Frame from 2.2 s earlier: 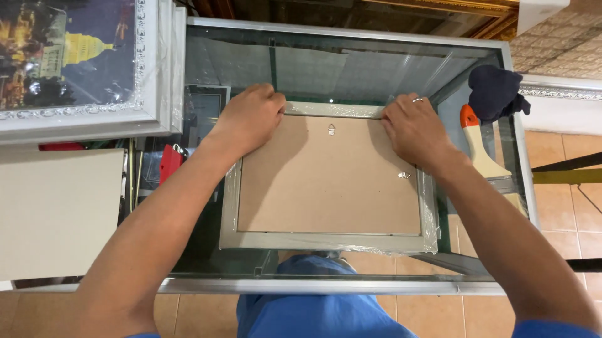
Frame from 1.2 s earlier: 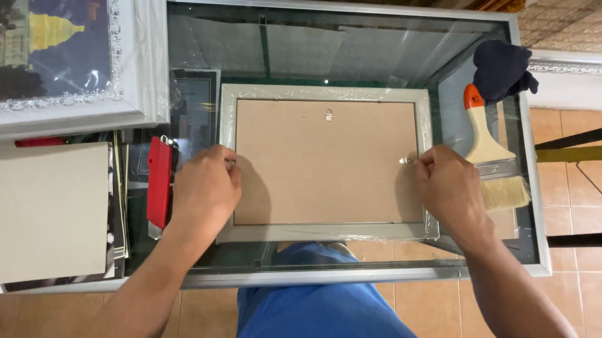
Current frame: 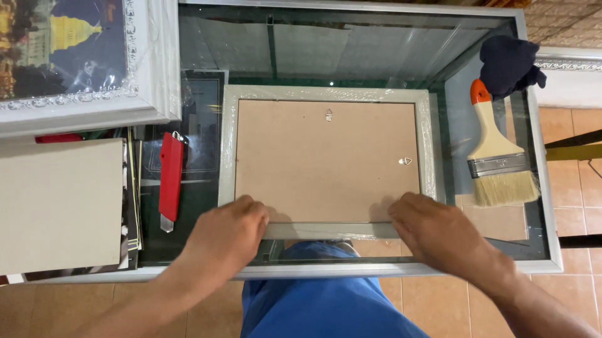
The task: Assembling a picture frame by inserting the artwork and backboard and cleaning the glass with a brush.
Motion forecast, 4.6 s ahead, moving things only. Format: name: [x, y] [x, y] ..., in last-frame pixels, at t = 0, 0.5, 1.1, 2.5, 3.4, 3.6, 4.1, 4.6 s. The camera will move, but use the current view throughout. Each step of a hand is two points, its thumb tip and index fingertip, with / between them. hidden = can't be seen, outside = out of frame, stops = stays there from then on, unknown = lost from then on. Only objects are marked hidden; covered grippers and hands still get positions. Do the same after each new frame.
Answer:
brown backboard with metal hangers: [326, 161] [326, 161] [326, 161] hidden [332, 35] [328, 38] [314, 65] [320, 55]
left hand: [259, 214]/[251, 223] [233, 159]/[231, 160] [268, 102]/[269, 99] [250, 118]/[228, 82] [266, 8]/outside [261, 13]/outside [267, 46]/[243, 23] [302, 141]/[292, 116]
right hand: [400, 215]/[403, 220] [423, 152]/[425, 151] [383, 108]/[383, 107] unknown

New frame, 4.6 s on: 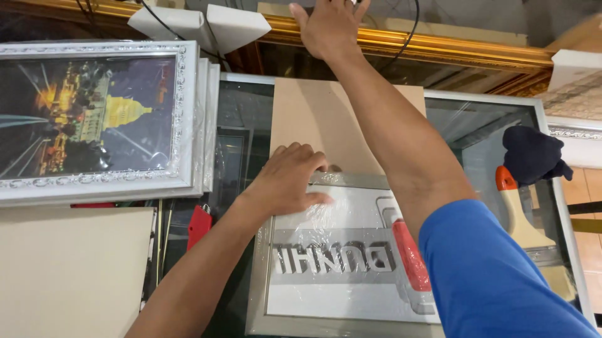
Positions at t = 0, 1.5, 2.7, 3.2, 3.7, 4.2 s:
clear plastic film: [348, 249] [366, 237] [370, 236] [366, 231] [371, 208] [392, 93]
left hand: [329, 197]/[321, 171] [309, 264]/[297, 256] [309, 272]/[297, 272] [306, 279]/[301, 278] [301, 217]/[305, 215] [331, 42]/[321, 43]
right hand: [297, 4]/outside [393, 258]/[395, 252] [422, 264]/[417, 266] [421, 270]/[418, 266] [441, 225]/[434, 230] [499, 37]/[493, 54]

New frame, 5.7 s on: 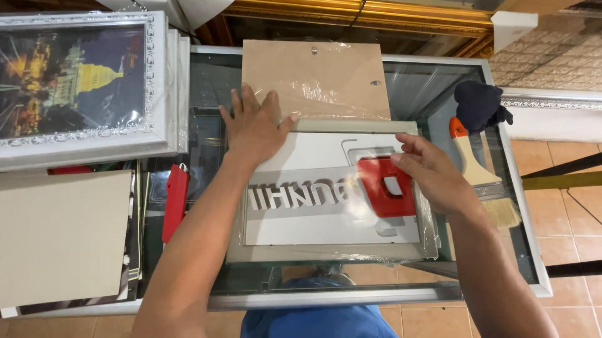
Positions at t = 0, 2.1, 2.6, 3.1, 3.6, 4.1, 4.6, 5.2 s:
clear plastic film: [318, 92] [318, 92] [318, 92] [318, 92] [318, 92] [311, 86] [309, 83] [318, 85]
wide paintbrush with orange-tipped handle: [475, 173] [475, 173] [475, 173] [475, 173] [469, 185] [482, 177] [281, 149] [299, 200]
left hand: [294, 116]/[271, 95] [274, 126]/[252, 100] [262, 121]/[239, 100] [260, 132]/[249, 125] [255, 136]/[246, 121] [307, 99]/[297, 68] [238, 136]/[239, 128] [303, 86]/[301, 64]

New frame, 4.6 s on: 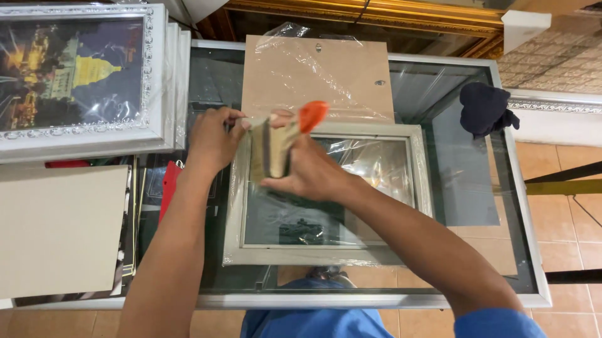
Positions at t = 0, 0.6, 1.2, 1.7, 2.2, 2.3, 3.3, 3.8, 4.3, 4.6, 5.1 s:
clear plastic film: [315, 75] [324, 78] [333, 83] [330, 85] [324, 87] stops
wide paintbrush with orange-tipped handle: [285, 143] [302, 194] [349, 187] [436, 172] [451, 163] [402, 174] [260, 170] [347, 134] [286, 158] [286, 248] [317, 250]
left hand: [241, 128]/[242, 121] [308, 79]/[306, 56] [322, 79]/[311, 52] [354, 80]/[344, 40] [361, 52]/[352, 48] [387, 80]/[379, 62] [258, 116]/[249, 111] [254, 130]/[250, 122] [262, 132]/[257, 124] [263, 133]/[257, 125] [271, 137]/[254, 124]
right hand: [273, 185]/[281, 144] [304, 221]/[287, 189] [344, 207]/[331, 181] [419, 195]/[412, 182] [427, 180]/[421, 163] [388, 194]/[380, 172] [275, 171]/[248, 162] [338, 145]/[342, 114] [285, 170]/[281, 140] [291, 247]/[268, 235] [333, 242]/[304, 234]

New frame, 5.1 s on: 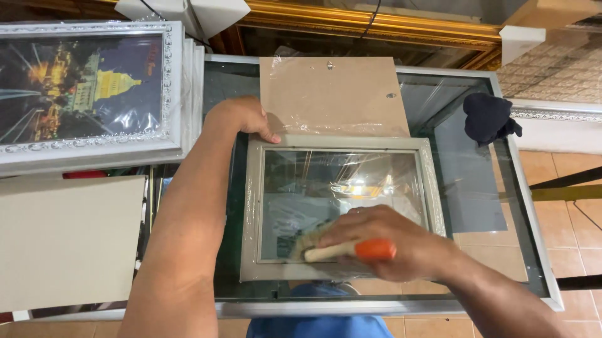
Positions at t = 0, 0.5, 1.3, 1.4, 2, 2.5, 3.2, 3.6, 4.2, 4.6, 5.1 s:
wide paintbrush with orange-tipped handle: [334, 250] [360, 232] [394, 257] [421, 231] [479, 248] [333, 218] [332, 185] [412, 174] [478, 164] [341, 164] [354, 215]
left hand: [279, 144]/[261, 131] [272, 144]/[253, 126] [271, 142]/[255, 124] [270, 142]/[257, 123] [271, 145]/[251, 125] [274, 142]/[255, 123] [277, 141]/[257, 125] [279, 145]/[258, 121] [272, 143]/[252, 124] [272, 142]/[255, 121] [275, 152]/[281, 118]
right hand: [345, 244]/[317, 236] [362, 247]/[341, 232] [395, 263]/[373, 249] [409, 241]/[391, 229] [455, 265]/[445, 227] [336, 227]/[331, 212] [335, 194]/[331, 181] [402, 182]/[401, 166] [466, 162]/[463, 155] [346, 165]/[340, 159] [361, 223]/[354, 203]

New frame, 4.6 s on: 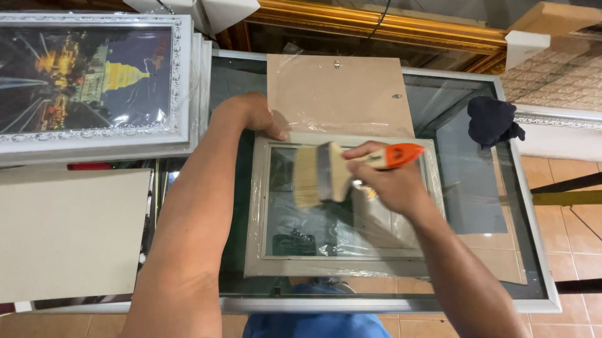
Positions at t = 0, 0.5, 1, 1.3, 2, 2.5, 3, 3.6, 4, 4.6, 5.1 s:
wide paintbrush with orange-tipped handle: [350, 168] [364, 219] [301, 196] [322, 175] [371, 192] [400, 178] [422, 180] [304, 140] [312, 166] [270, 186] [401, 222]
left hand: [279, 143]/[262, 121] [284, 153]/[291, 120] [299, 211]/[295, 197] [327, 197]/[328, 181] [360, 205]/[346, 201] [391, 190]/[381, 185] [419, 197]/[412, 181] [313, 149]/[303, 131] [325, 168]/[322, 146] [279, 194]/[285, 178] [407, 233]/[407, 217]
right hand: [355, 169]/[349, 163] [371, 228]/[364, 207] [397, 148]/[395, 131] [406, 143]/[398, 133] [418, 140]/[399, 132] [428, 136]/[407, 134] [469, 135]/[422, 130] [425, 139]/[417, 124] [433, 137]/[416, 125] stops

